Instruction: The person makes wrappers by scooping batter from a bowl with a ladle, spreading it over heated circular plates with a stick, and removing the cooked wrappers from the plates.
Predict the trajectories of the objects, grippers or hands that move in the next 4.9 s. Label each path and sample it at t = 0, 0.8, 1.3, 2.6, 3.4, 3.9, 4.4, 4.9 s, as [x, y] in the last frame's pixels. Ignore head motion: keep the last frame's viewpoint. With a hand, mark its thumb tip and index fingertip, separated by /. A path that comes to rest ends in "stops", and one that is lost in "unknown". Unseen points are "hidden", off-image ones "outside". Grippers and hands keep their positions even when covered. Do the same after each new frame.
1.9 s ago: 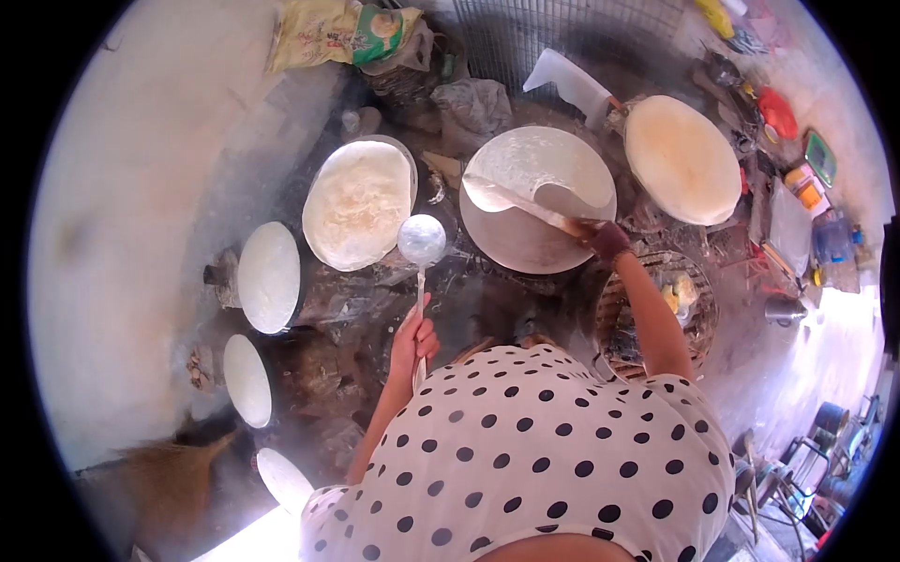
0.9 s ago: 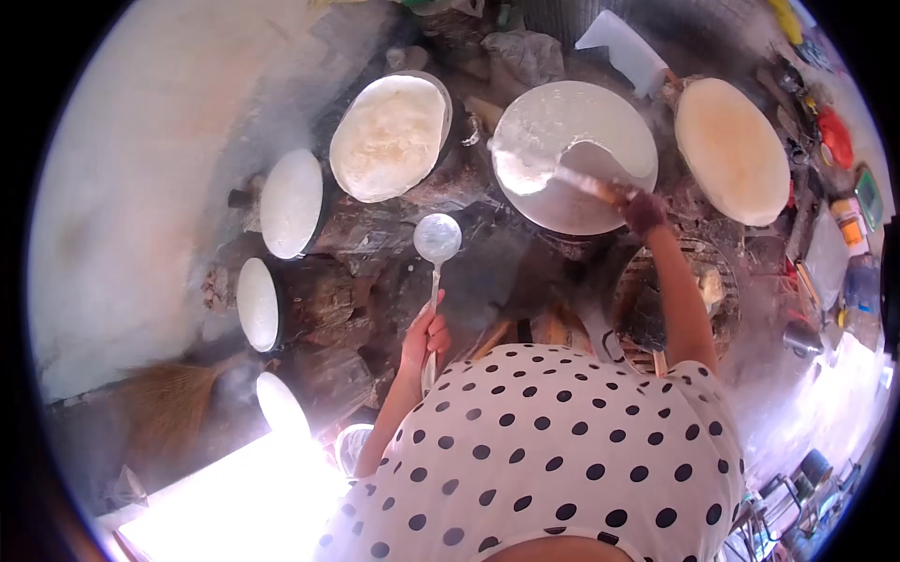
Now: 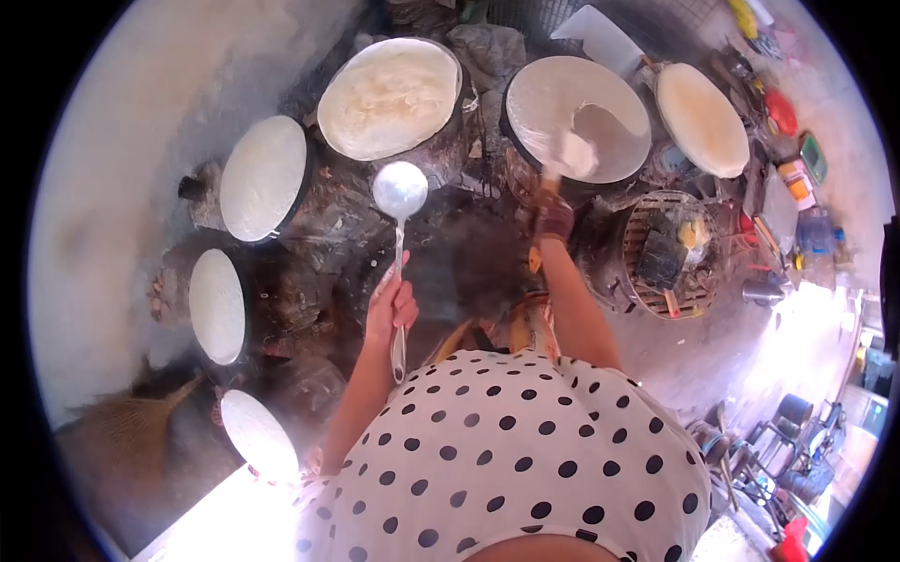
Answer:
metal ladle: [401, 225] [442, 202] [507, 168] [510, 182] [532, 173] [568, 147] [540, 159] [401, 210]
long flat spreading stick: [554, 166] [597, 174] [633, 168] [620, 149] [606, 147] [575, 170] [617, 144] [564, 136]
left hand: [395, 277]/[406, 258] [432, 255]/[444, 236] [495, 220]/[505, 203] [494, 233]/[505, 218] [519, 201]/[525, 196] [574, 162]/[573, 169] [533, 192]/[540, 184] [403, 255]/[409, 235]
right hand: [542, 195]/[545, 201] [605, 226]/[598, 229] [648, 213]/[643, 214] [624, 191]/[627, 179] [625, 189]/[622, 174] [585, 216]/[586, 201] [628, 194]/[629, 182] [574, 159]/[574, 142]

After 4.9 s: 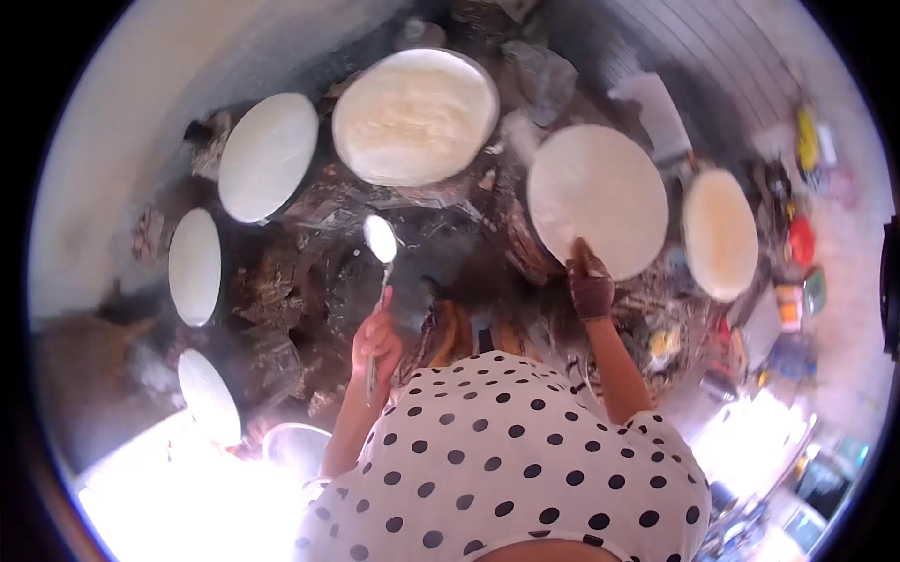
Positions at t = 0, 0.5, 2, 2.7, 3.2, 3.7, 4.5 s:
metal ladle: [387, 267] [288, 255] [419, 323] [363, 493] [366, 500] [359, 503] [317, 552]
long flat spreading stick: [574, 232] [511, 80] [657, 192] [346, 471] [356, 462] [362, 485] [318, 513]
browned round wrapper: [413, 118] [412, 121] [721, 232] stops
left hand: [377, 314]/[388, 294] [292, 301]/[301, 284] [427, 378]/[432, 350] [372, 497]/[374, 492] [373, 507]/[374, 502] [371, 509]/[369, 501] [328, 557]/[323, 552]
right hand: [574, 260]/[581, 242] [490, 103]/[506, 116] [672, 248]/[675, 235] [354, 468]/[348, 462] [359, 461]/[357, 454] [373, 474]/[361, 476] [329, 508]/[324, 501]

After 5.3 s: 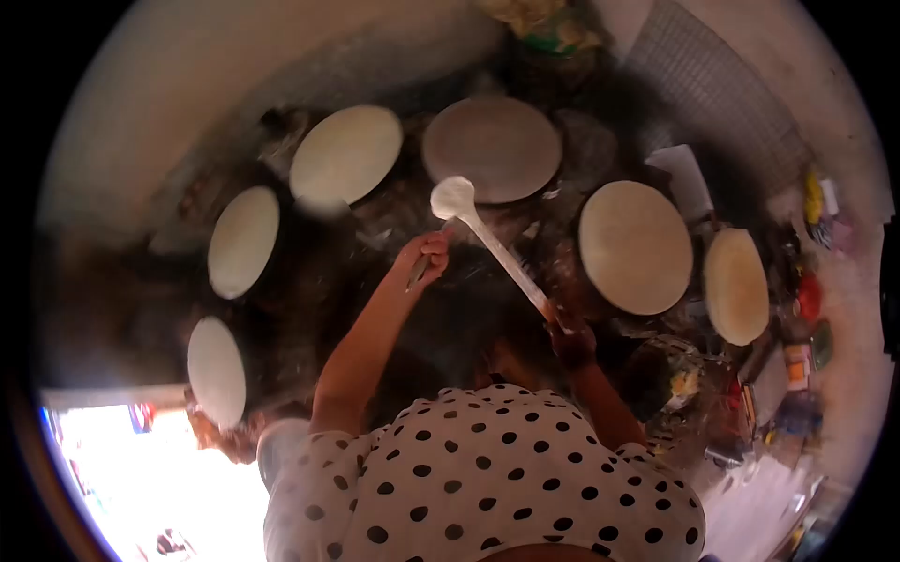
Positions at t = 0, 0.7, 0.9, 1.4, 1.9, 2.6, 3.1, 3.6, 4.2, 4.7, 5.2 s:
metal ladle: [444, 225] [512, 124] [487, 97] [408, 123] [386, 152] [398, 162] [394, 177] [394, 173] [381, 190] [384, 228] [377, 248]
long flat spreading stick: [513, 270] [559, 172] [531, 148] [530, 156] [518, 143] [517, 132] [498, 127] [482, 135] [497, 125] [484, 142] [502, 169]
left hand: [434, 233]/[449, 232] [506, 136]/[509, 138] [482, 120]/[477, 114] [396, 146]/[405, 144] [371, 177]/[382, 175] [386, 188]/[398, 186] [386, 205]/[396, 198] [386, 198]/[397, 194] [376, 217]/[386, 210] [382, 256]/[390, 247] [375, 276]/[384, 268]
right hand: [553, 327]/[556, 310] [554, 214]/[564, 205] [521, 184]/[526, 185] [517, 184]/[529, 181] [516, 161]/[520, 159] [524, 158]/[529, 151] [513, 155]/[523, 150] [507, 161]/[508, 152] [522, 150]/[523, 145] [521, 153]/[518, 144] [545, 174]/[540, 167]

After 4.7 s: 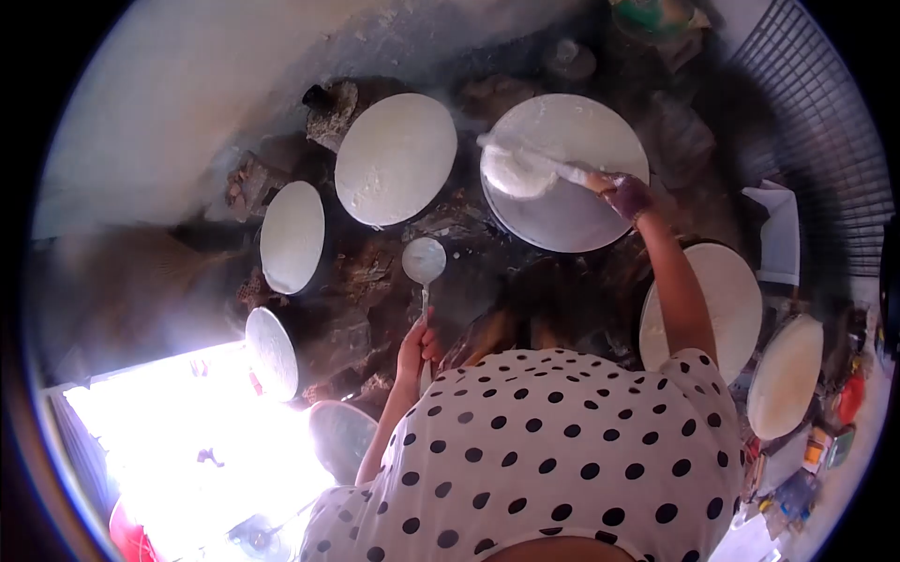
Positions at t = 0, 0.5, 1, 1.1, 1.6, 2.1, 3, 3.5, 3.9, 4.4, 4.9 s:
metal ladle: [425, 288] [416, 312] [391, 323] [379, 328] [366, 330] [393, 319] [433, 293] [450, 298] [484, 262] [520, 212] [444, 269]
long flat spreading stick: [557, 169] [573, 216] [519, 226] [551, 240] [557, 260] [577, 260] [625, 230] [594, 225] [596, 217] [555, 230] [565, 262]
left hand: [420, 324]/[430, 311] [412, 344]/[423, 333] [385, 354]/[398, 346] [375, 360]/[386, 352] [361, 361]/[372, 350] [384, 352]/[396, 341] [418, 333]/[433, 321] [428, 332]/[444, 321] [466, 282]/[480, 277] [521, 223]/[527, 229] [429, 296]/[444, 289]
right hand: [602, 192]/[600, 177] [624, 237]/[621, 220] [508, 263]/[509, 276] [543, 274]/[529, 282] [548, 287]/[541, 295] [573, 297]/[571, 307] [604, 273]/[613, 264] [588, 267]/[600, 259] [600, 247]/[595, 242] [555, 270]/[560, 262] [567, 297]/[573, 291]

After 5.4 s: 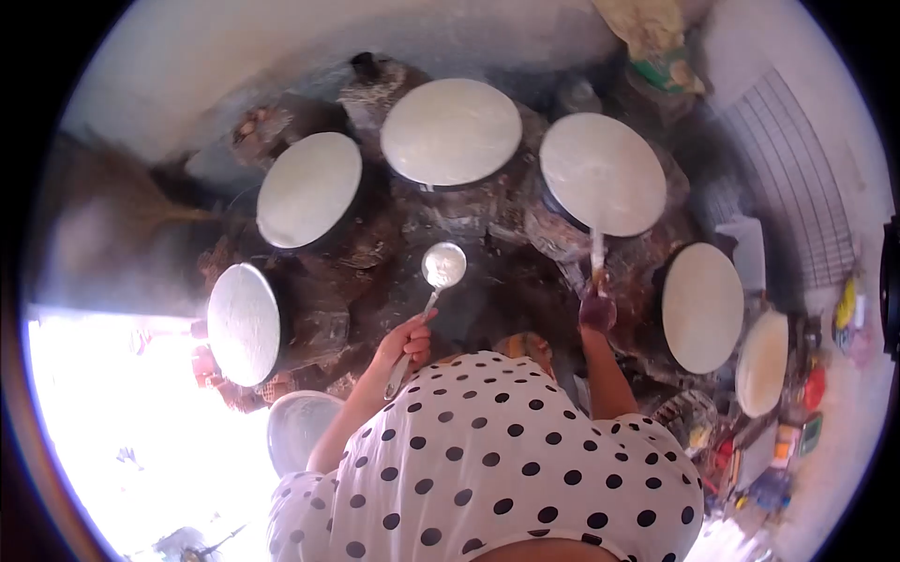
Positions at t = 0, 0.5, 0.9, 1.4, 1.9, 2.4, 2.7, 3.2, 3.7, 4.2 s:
metal ladle: [435, 292] [320, 298] [269, 311] [281, 337] [242, 336] [256, 320] [253, 312] [253, 308] [256, 309] [441, 271]
long flat spreading stick: [598, 246] [462, 239] [292, 225] [340, 159] [230, 198] [267, 167] [263, 166] [225, 166] [306, 53] [833, 297]
pale round wrapper: [308, 190] [308, 190] [308, 190] [308, 190] [308, 190] [327, 198] [319, 196] [285, 177] [321, 100] [727, 278]
left hand: [421, 319]/[434, 314] [331, 344]/[337, 327] [286, 343]/[288, 332] [296, 364]/[296, 351] [260, 366]/[258, 352] [267, 336]/[272, 332] [263, 329]/[266, 323] [264, 329]/[267, 321] [270, 340]/[271, 326] [421, 307]/[435, 297]
right hand: [594, 293]/[603, 292] [487, 283]/[498, 274] [327, 231]/[347, 230] [347, 201]/[363, 201] [272, 206]/[276, 208] [293, 145]/[298, 140] [291, 143]/[294, 134] [255, 130]/[260, 122] [320, 71]/[338, 59] [783, 333]/[789, 330]

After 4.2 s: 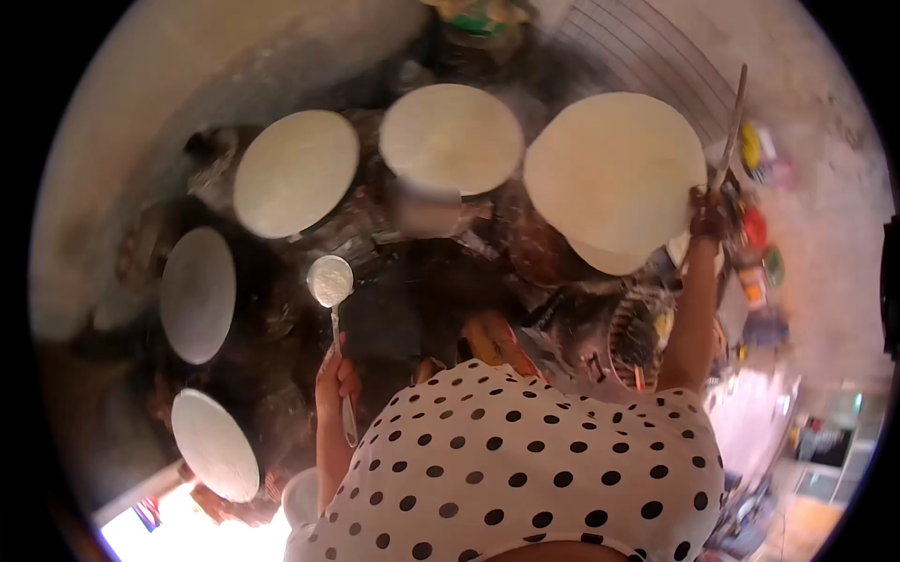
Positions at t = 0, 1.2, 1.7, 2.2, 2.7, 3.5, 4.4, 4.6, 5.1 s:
metal ladle: [335, 311] [538, 289] [434, 396] [398, 489] [418, 539] [406, 548] outside outside [338, 560]
long flat spreading stick: [730, 143] [686, 260] [663, 239] [470, 247] [404, 490] [406, 512] outside outside [343, 522]
pale round wrapper: [615, 174] [691, 231] [691, 231] [691, 231] hidden hidden hidden hidden hidden
left hand: [335, 353]/[342, 337] [539, 335]/[540, 317] [446, 442]/[441, 424] [419, 506]/[413, 492] [433, 537]/[428, 532] [419, 551]/[421, 549] outside outside outside/[342, 556]
right hand: [694, 197]/[698, 191] [696, 269]/[693, 260] [627, 269]/[627, 264] [470, 286]/[465, 291] [422, 480]/[411, 476] [409, 510]/[408, 504] outside outside [365, 497]/[349, 501]

